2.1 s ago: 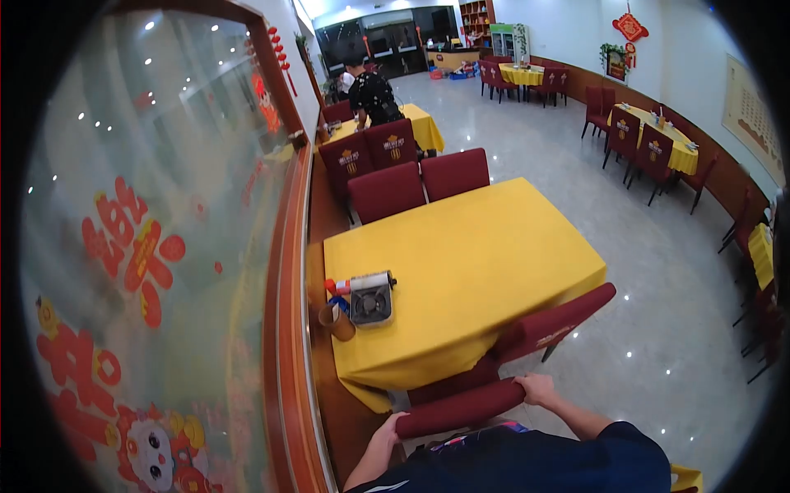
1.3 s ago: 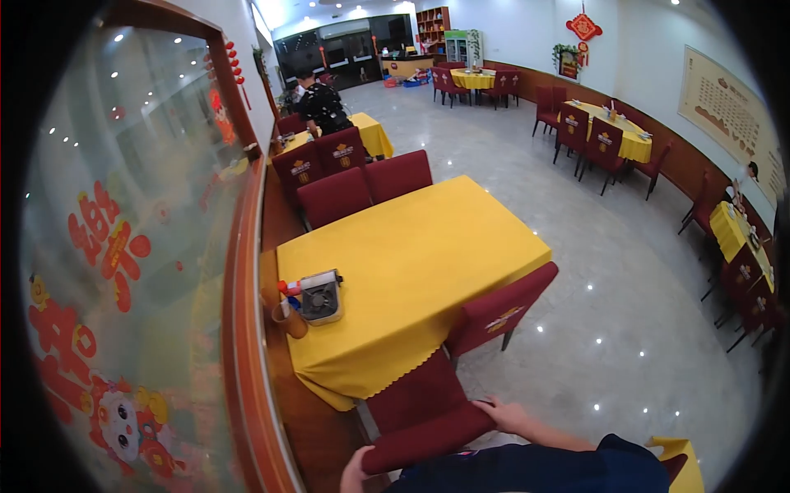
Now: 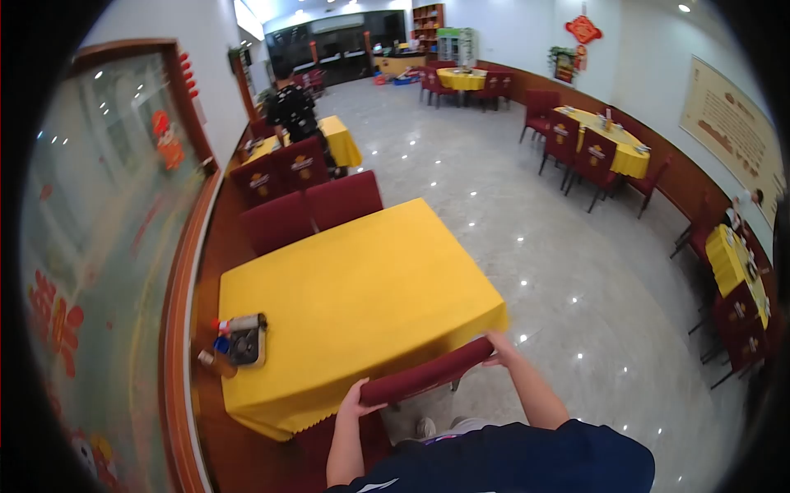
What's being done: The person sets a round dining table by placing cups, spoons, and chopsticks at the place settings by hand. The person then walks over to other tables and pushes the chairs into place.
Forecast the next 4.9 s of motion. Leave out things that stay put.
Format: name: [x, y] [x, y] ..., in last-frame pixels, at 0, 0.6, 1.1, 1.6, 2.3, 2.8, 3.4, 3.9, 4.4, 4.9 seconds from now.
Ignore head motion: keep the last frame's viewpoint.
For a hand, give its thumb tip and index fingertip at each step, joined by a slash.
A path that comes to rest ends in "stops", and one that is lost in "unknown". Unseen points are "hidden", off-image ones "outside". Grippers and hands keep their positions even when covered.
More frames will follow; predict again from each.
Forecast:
maroon covered dining chair: [426, 373] [425, 387] [450, 425] [454, 436] [468, 421] [452, 423] stops
left hand: [367, 379]/[377, 382] [377, 396]/[383, 396] [403, 445]/[395, 438] [396, 463]/[399, 462] [489, 424]/[475, 456] [494, 371]/[488, 394] [488, 220]/[489, 222] [436, 204]/[436, 205] [394, 188]/[394, 189] [360, 172]/[361, 173]
right hand: [485, 330]/[487, 333] [480, 345]/[476, 350] [509, 386]/[506, 389] [513, 410]/[506, 411] [615, 323]/[606, 324] [579, 265]/[571, 269] [529, 193]/[523, 196] [468, 155]/[465, 160] [425, 146]/[424, 151] [364, 153]/[363, 157]

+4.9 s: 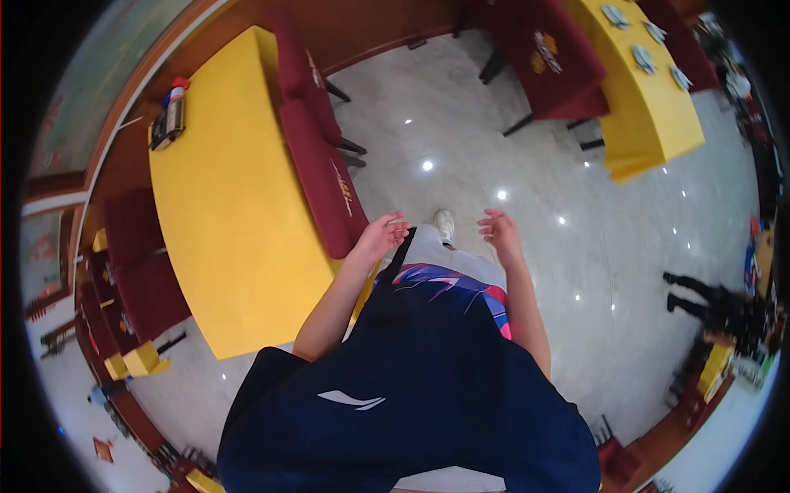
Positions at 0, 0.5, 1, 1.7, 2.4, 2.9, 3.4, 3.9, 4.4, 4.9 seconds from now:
maroon covered dining chair: [300, 74] [300, 74] [294, 63] [301, 62] [349, 35] [354, 50] [348, 25] stops
maroon covered dining chair: [323, 179] [323, 179] [323, 179] [323, 179] [323, 179] [323, 179] [317, 184] [328, 175] [372, 142] [398, 129]
left hand: [390, 215]/[400, 214] [331, 95]/[344, 95] [266, 85]/[278, 89] [283, 81]/[284, 85] [347, 34]/[344, 39] [371, 106]/[369, 116] [313, 256]/[331, 248] [315, 245]/[318, 240] [372, 207]/[367, 209] [410, 194]/[404, 200]
right hand: [492, 218]/[483, 214] [420, 67]/[413, 72] outside [265, 8]/[268, 9] outside outside [263, 110]/[282, 115] [269, 120]/[274, 127] [323, 82]/[322, 91] [360, 64]/[360, 74]

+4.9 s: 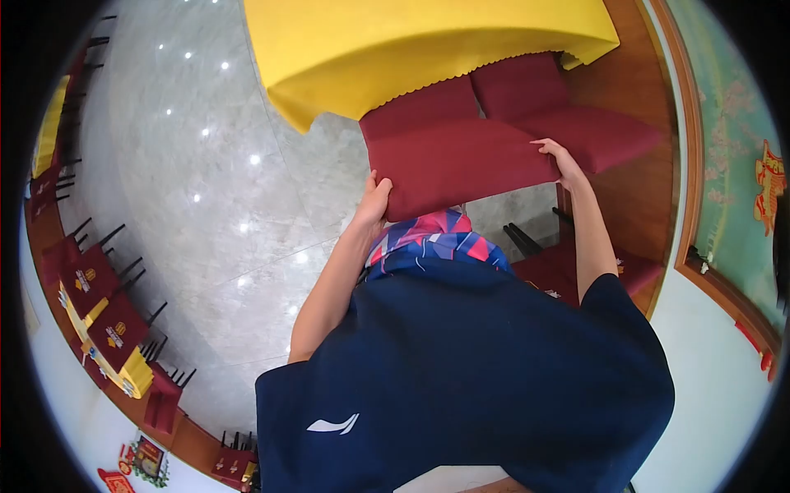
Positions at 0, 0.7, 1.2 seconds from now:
maroon covered dining chair: [463, 164] [454, 212] [477, 183]
left hand: [391, 182]/[385, 170] [399, 234]/[387, 220] [409, 201]/[411, 190]
right hand: [543, 148]/[532, 144] [543, 202]/[533, 195] [561, 154]/[546, 154]

